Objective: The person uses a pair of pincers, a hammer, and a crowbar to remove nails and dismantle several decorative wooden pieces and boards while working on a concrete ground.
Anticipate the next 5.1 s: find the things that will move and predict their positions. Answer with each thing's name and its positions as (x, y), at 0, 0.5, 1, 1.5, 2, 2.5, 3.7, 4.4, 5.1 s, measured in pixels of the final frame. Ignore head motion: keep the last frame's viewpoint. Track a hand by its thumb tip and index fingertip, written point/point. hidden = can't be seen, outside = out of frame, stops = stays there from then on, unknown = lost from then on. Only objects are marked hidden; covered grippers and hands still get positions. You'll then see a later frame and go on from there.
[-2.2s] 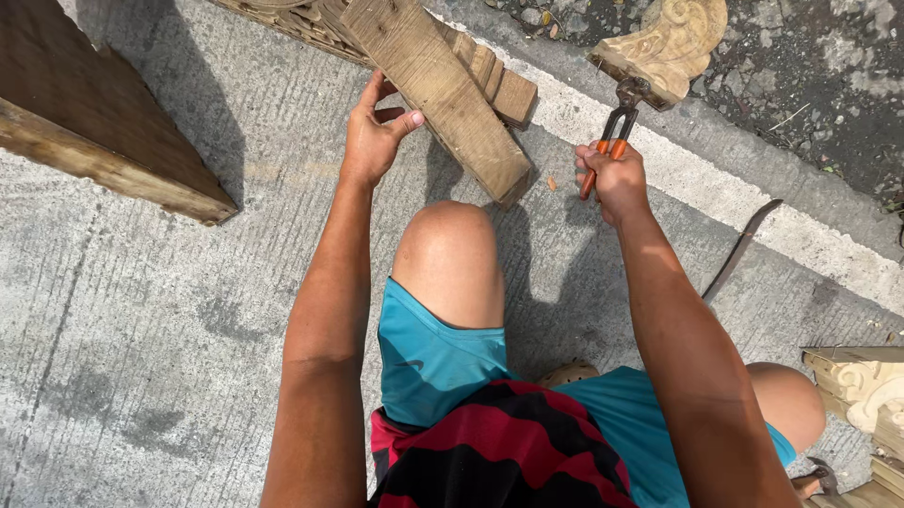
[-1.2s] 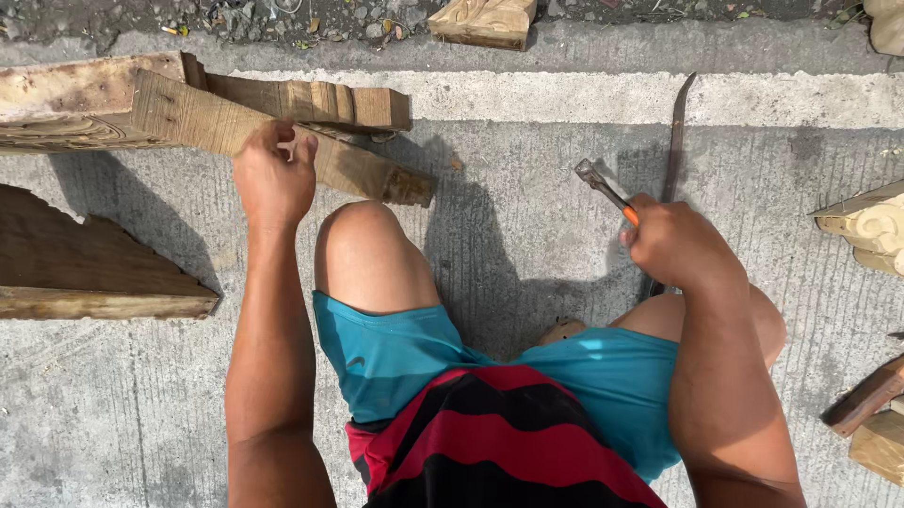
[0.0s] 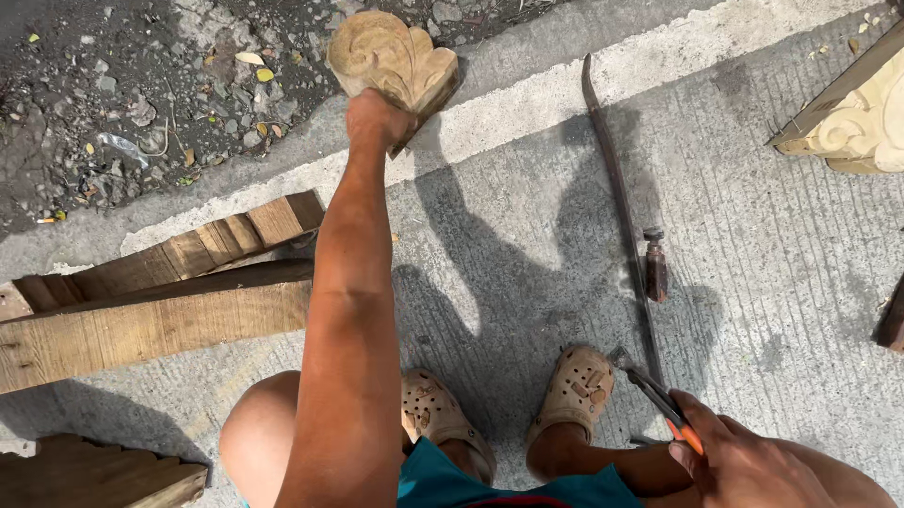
orange-handled pincers: (658, 399) (610, 275) (533, 227) (495, 232) (516, 230) (518, 282) (518, 268) stops
small carved wooden block: (394, 68) (443, 261) (454, 271) (463, 279) (485, 267) (446, 301) (437, 307) stops
left hand: (411, 120)/(376, 108) (429, 286)/(414, 276) (447, 291)/(443, 297) (486, 292)/(397, 276) (475, 300)/(450, 256) (469, 311)/(433, 283) (477, 323)/(446, 287) stops
right hand: (679, 441)/(680, 395) (639, 314)/(644, 297) (553, 261)/(557, 243) (515, 256)/(504, 234) (547, 248)/(517, 227) (551, 282)/(513, 276) (526, 260)/(540, 245) (528, 252)/(531, 242) (538, 254)/(535, 248)

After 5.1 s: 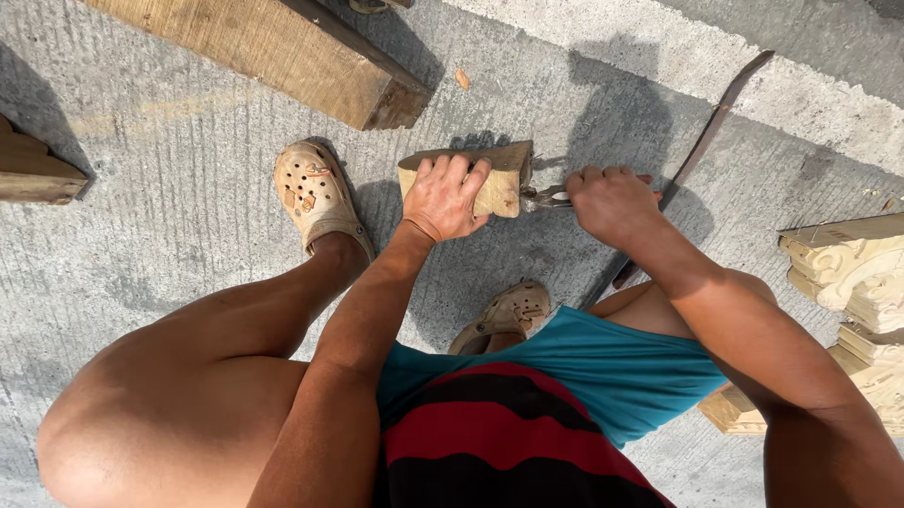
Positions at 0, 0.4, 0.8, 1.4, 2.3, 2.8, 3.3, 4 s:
orange-handled pincers: (557, 196) (553, 193) (561, 187) (560, 190) (552, 178) (548, 171) (572, 184) (569, 184)
small carved wooden block: (473, 178) (473, 178) (470, 173) (472, 174) (484, 166) (460, 159) (488, 174) (486, 169)
left hand: (482, 219)/(484, 163) (481, 219)/(485, 164) (482, 209)/(483, 153) (484, 209)/(485, 152) (504, 199)/(513, 145) (478, 193)/(487, 137) (499, 203)/(504, 150) (494, 211)/(500, 157)
right hand: (584, 200)/(583, 192) (570, 195)/(572, 186) (599, 195)/(573, 163) (600, 187)/(595, 175) (516, 130)/(508, 112) (548, 135)/(550, 128) (600, 193)/(595, 172) (587, 187)/(589, 173)

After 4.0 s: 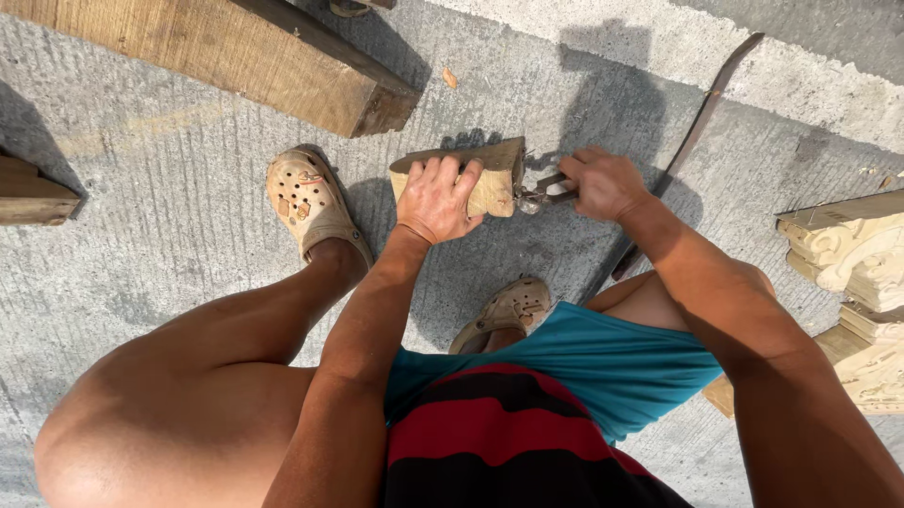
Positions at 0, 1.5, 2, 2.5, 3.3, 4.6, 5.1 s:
orange-handled pincers: (552, 189) (557, 191) (560, 171) (594, 144) (587, 141) (623, 180) (655, 171)
small carved wooden block: (466, 176) (463, 176) (467, 164) (461, 159) (450, 200) (450, 221) (587, 122)
left hand: (477, 219)/(479, 163) (476, 202)/(478, 145) (482, 201)/(479, 141) (481, 203)/(477, 147) (458, 266)/(480, 206) (492, 187)/(471, 177) (552, 146)/(531, 91)
right hand: (570, 191)/(572, 177) (590, 197)/(580, 186) (593, 180)/(585, 163) (581, 165)/(582, 175) (587, 164)/(601, 180) outside (641, 196)/(668, 161)

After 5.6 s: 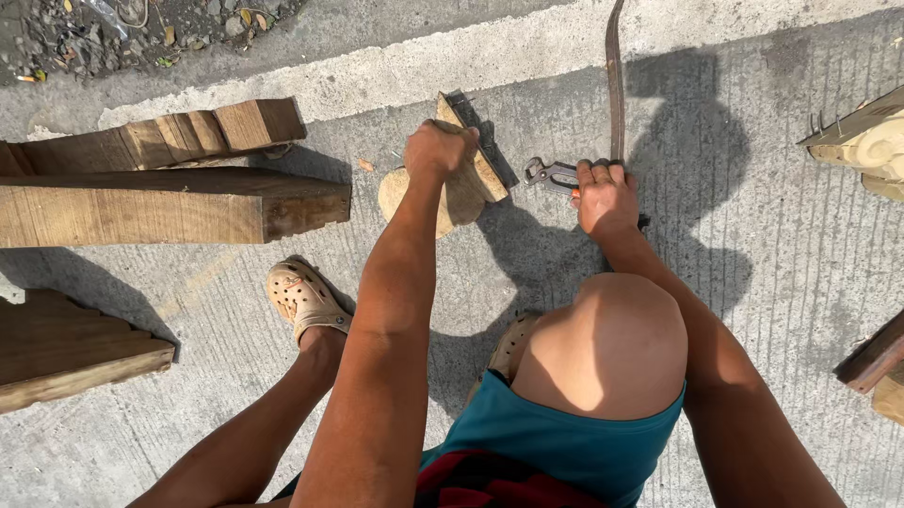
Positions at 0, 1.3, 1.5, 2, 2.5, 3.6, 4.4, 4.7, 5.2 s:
orange-handled pincers: (562, 174) (576, 265) (528, 276) (437, 224) (423, 220) (428, 247) (420, 249) (412, 239) (429, 247)
small carved wooden block: (446, 172) (429, 220) (392, 159) (383, 144) (379, 146) (397, 167) (388, 177) (385, 168) (393, 173)
left hand: (478, 133)/(442, 137) (420, 240)/(451, 211) (382, 173)/(424, 172) (377, 173)/(421, 147) (374, 175)/(416, 149) (401, 110)/(393, 93) (382, 120)/(374, 107) (379, 114)/(372, 103) (379, 105)/(380, 102)
right hand: (575, 197)/(584, 163) (585, 301)/(598, 277) (553, 310)/(557, 303) (445, 254)/(452, 248) (432, 253)/(441, 232) (427, 265)/(433, 247) (417, 253)/(424, 247) (414, 256)/(423, 250) (422, 254)/(428, 251)

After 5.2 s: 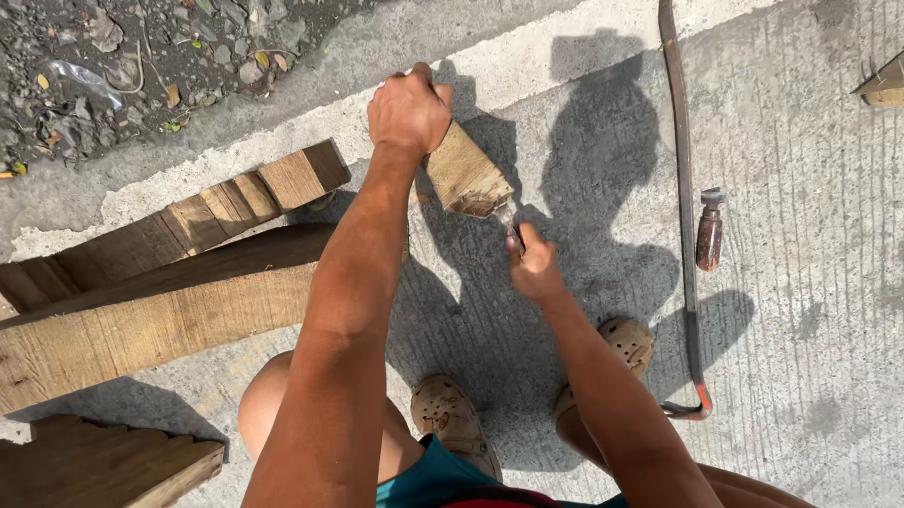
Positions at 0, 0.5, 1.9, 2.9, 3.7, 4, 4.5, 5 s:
orange-handled pincers: (514, 233) (609, 227) (683, 105) (704, 211) (699, 192) (697, 201) (687, 184) (669, 174)
small carved wooden block: (458, 161) (464, 154) (435, 499) (197, 301) (185, 297) (208, 361) (241, 335) (233, 345)
left hand: (435, 85)/(427, 83) (444, 81)/(427, 72) outside/(329, 486) (115, 316)/(122, 318) (139, 317)/(92, 320) (211, 377)/(143, 385) (243, 357)/(190, 340) (272, 354)/(208, 357)
right hand: (504, 242)/(507, 237) (629, 252)/(639, 250) (709, 129)/(724, 125) (705, 241)/(722, 236) (706, 230)/(724, 219) (701, 234)/(712, 220) (693, 218)/(706, 199) (684, 200)/(697, 180)

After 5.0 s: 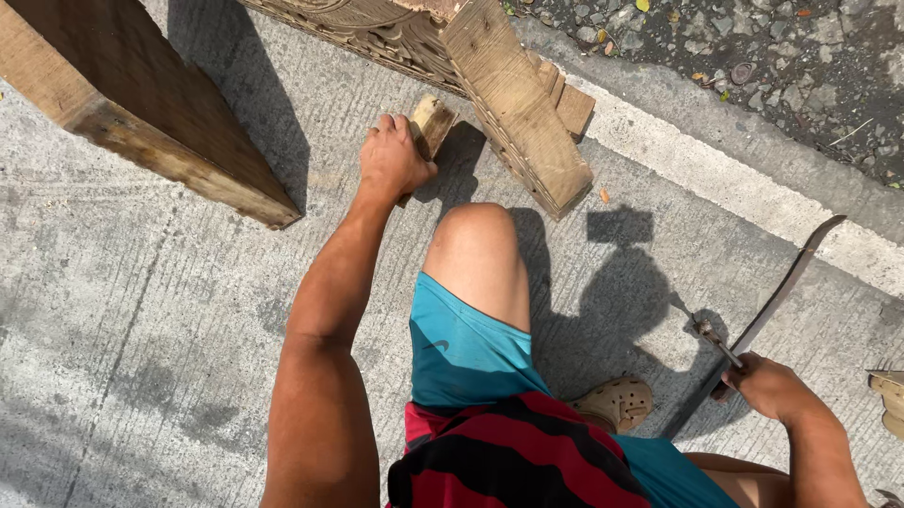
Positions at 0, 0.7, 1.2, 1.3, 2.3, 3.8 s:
orange-handled pincers: (725, 351) (693, 311) (701, 311) (705, 314) (729, 328) (735, 339)
small carved wooden block: (424, 137) (450, 148) (442, 138) (445, 143) (425, 106) (387, 87)
left hand: (431, 170)/(399, 124) (449, 126)/(396, 106) (442, 133)/(412, 114) (450, 139)/(397, 113) (387, 78)/(385, 82) (364, 67)/(332, 88)
right hand: (725, 373)/(734, 373) (704, 331)/(714, 337) (711, 339)/(722, 332) (714, 339)/(725, 331) (739, 354)/(751, 350) (730, 358)/(746, 358)

